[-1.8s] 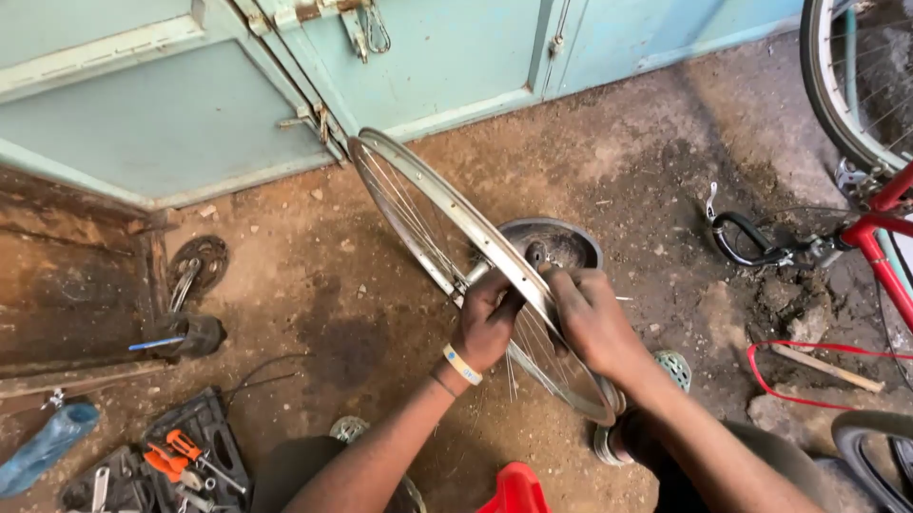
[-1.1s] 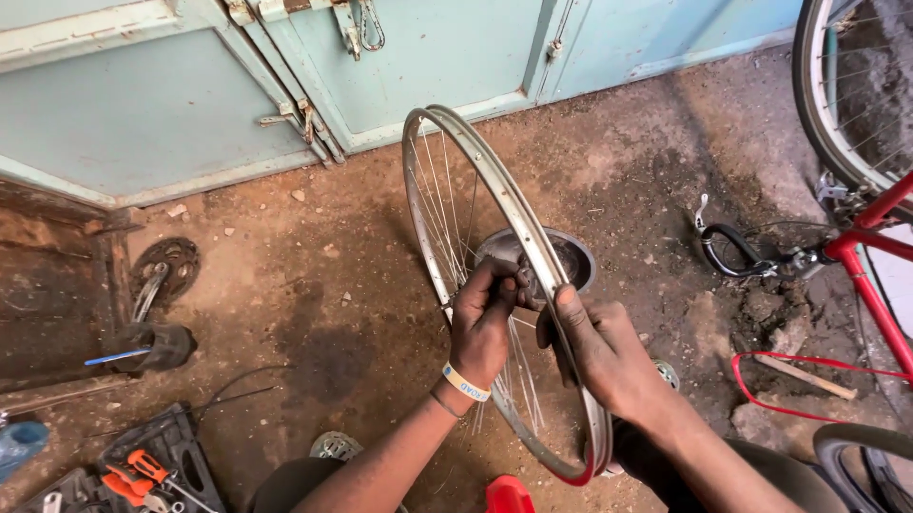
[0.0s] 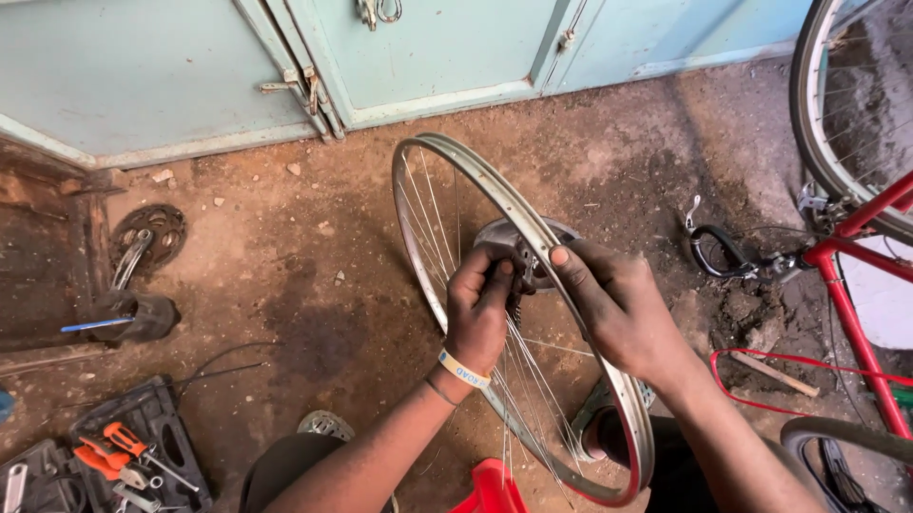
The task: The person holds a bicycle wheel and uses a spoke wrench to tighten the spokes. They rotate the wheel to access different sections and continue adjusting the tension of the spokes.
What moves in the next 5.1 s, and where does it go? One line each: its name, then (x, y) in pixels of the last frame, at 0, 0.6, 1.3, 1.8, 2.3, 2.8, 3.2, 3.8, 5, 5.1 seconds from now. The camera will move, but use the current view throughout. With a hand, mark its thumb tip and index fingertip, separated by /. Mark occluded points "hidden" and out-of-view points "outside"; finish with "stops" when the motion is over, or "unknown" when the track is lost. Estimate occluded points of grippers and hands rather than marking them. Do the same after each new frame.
silver bicycle wheel without tire: (519, 316) (521, 331) (510, 329) (467, 298) (408, 280) (369, 294) (341, 269) (363, 256) (427, 238) (426, 252)
oval metal parts bowl: (528, 249) (528, 249) (528, 249) (528, 249) (528, 249) (528, 249) (520, 248) (550, 248) (522, 249) (522, 249)
left hand: (503, 254)/(521, 263) (512, 254)/(527, 260) (493, 263)/(508, 268) (461, 239)/(463, 250) (399, 235)/(396, 242) (355, 249)/(350, 260) (339, 258)/(339, 252) (372, 253)/(374, 239) (438, 247)/(448, 241) (445, 247)/(454, 246)
right hand: (554, 252)/(547, 298) (612, 249)/(590, 224) (573, 257)/(576, 233) (589, 238)/(586, 238) (562, 269)/(562, 260) (516, 289)/(524, 279) (547, 248)/(556, 219) (591, 250)/(604, 214) (484, 250)/(476, 242) (471, 232)/(466, 224)

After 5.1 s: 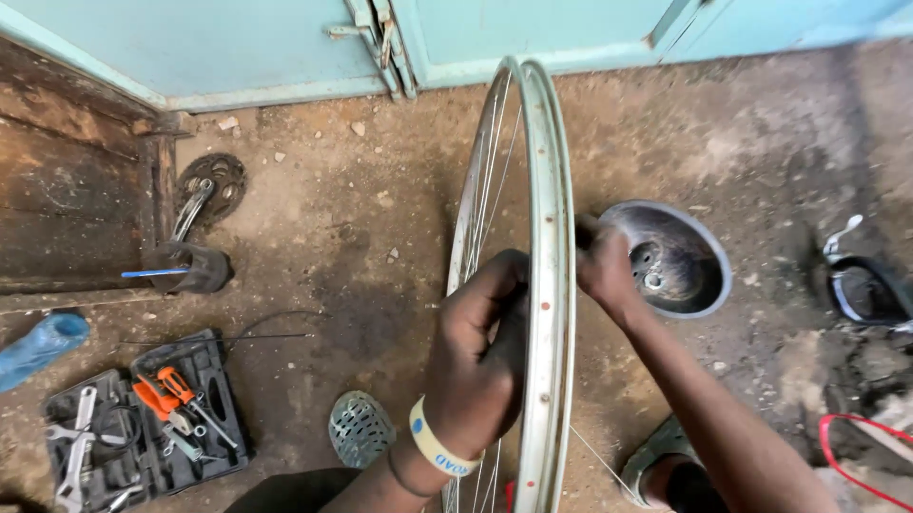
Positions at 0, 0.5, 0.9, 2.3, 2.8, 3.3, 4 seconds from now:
silver bicycle wheel without tire: (516, 299) (457, 424) (466, 460) (476, 400) (529, 455) (467, 414) (514, 324)
left hand: (545, 297)/(559, 297) (512, 358)/(530, 359) (536, 399)/(569, 393) (583, 371)/(603, 385) (625, 377)/(631, 398) (650, 417)/(664, 426) (679, 377)/(692, 406)
right hand: (556, 239)/(551, 228) (553, 308)/(543, 291) (552, 354)/(540, 335) (747, 439)/(754, 424) (517, 346)/(511, 330) (585, 338)/(573, 323) (844, 291)/(861, 297)

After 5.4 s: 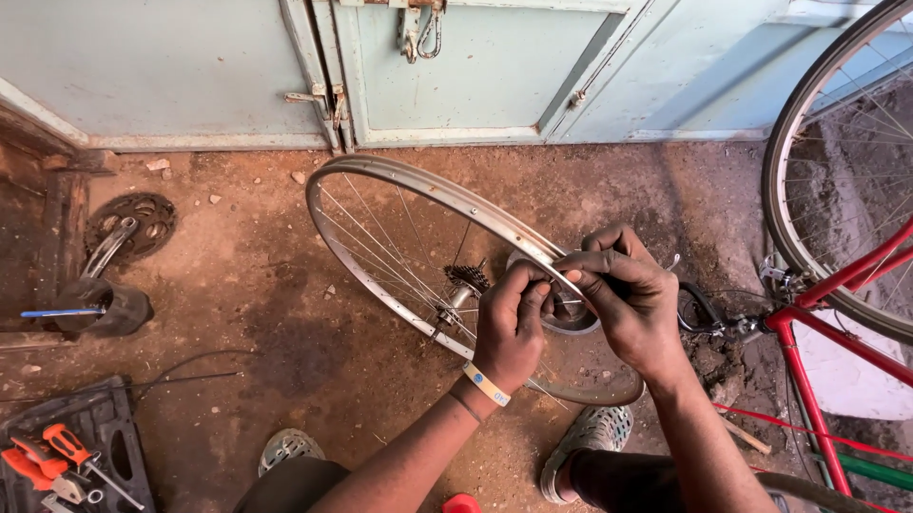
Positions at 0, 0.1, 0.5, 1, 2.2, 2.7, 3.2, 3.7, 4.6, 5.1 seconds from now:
silver bicycle wheel without tire: (474, 282) (474, 280) (481, 282) (479, 284) (475, 281) (475, 275) (470, 275) (485, 282) (496, 283) (502, 284)
left hand: (534, 283)/(555, 295) (539, 279)/(557, 292) (543, 275)/(562, 288) (550, 276)/(562, 285) (556, 277)/(562, 282) (553, 277)/(561, 276) (555, 279)/(561, 281) (556, 282)/(563, 278) (568, 279)/(575, 283) (574, 292)/(568, 287)
right hand: (567, 268)/(561, 268) (567, 268)/(560, 266) (569, 265)/(562, 262) (569, 267)/(562, 264) (571, 272)/(568, 274) (563, 275)/(564, 272) (564, 278)/(563, 271) (563, 279)/(565, 265) (567, 284)/(568, 268) (586, 294)/(572, 278)

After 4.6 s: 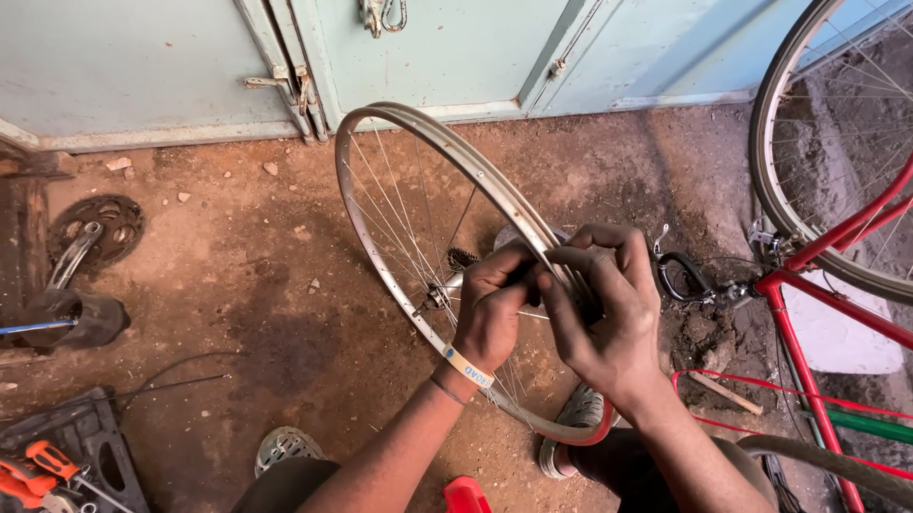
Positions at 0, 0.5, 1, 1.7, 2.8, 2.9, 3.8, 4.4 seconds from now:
silver bicycle wheel without tire: (474, 275) (480, 276) (468, 289) (472, 305) (468, 312) (468, 310) (479, 326) (488, 327)
left hand: (550, 264)/(558, 268) (557, 279)/(550, 274) (534, 281)/(530, 270) (542, 295)/(560, 294) (553, 277)/(553, 272) (552, 275)/(553, 272) (545, 293)/(552, 289) (545, 295)/(552, 305)
right hand: (547, 273)/(547, 256) (568, 282)/(553, 265) (557, 280)/(536, 283) (572, 294)/(555, 292) (566, 272)/(552, 272) (562, 277)/(549, 283) (578, 293)/(554, 299) (576, 293)/(564, 297)

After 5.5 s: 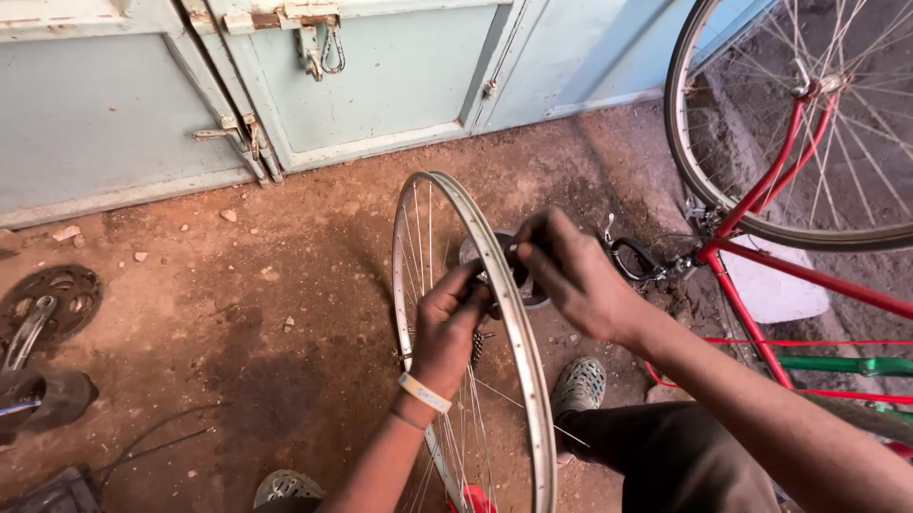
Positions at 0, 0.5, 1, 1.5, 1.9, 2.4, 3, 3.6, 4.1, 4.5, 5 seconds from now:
silver bicycle wheel without tire: (472, 356) (493, 265) (502, 245) (511, 226) (516, 231) (521, 234) (506, 329) (490, 353) stops
right hand: (523, 257)/(520, 251) (503, 276)/(501, 275) (487, 274)/(483, 271) (485, 267)/(487, 275) (487, 266)/(484, 267) (490, 267)/(491, 261) (540, 245)/(538, 237) (507, 261)/(507, 251) (526, 269)/(521, 267) (526, 283)/(514, 280) (540, 292)/(531, 281)

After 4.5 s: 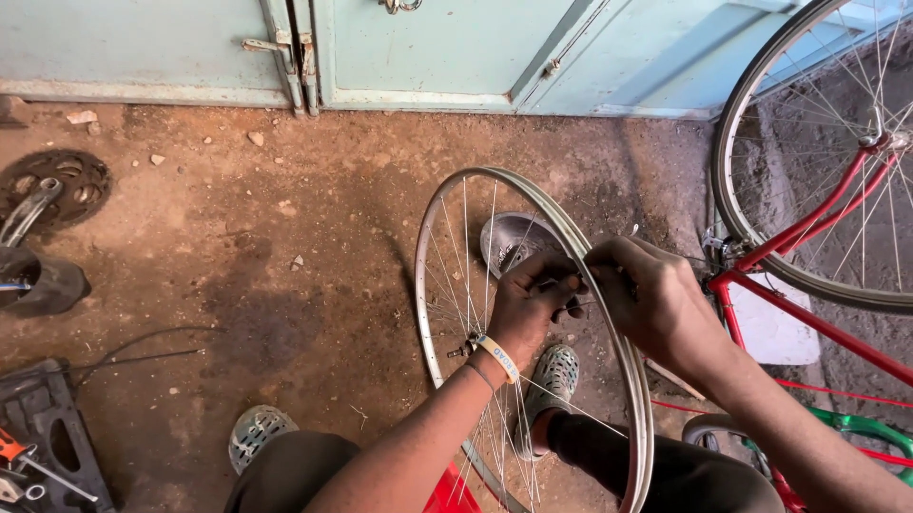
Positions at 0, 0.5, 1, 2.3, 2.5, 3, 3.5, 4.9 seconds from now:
left hand: (582, 279)/(583, 271) (593, 290)/(590, 280) (597, 295)/(597, 287) (597, 291)/(593, 284) (597, 289)/(591, 284) (593, 285)/(585, 271) (595, 279)/(588, 269) (587, 275)/(594, 279)
right hand: (597, 275)/(584, 269) (605, 287)/(597, 274) (608, 288)/(604, 283) (609, 278)/(607, 278) (612, 279)/(603, 278) (626, 301)/(599, 270) (621, 308)/(594, 269) (618, 310)/(594, 268)

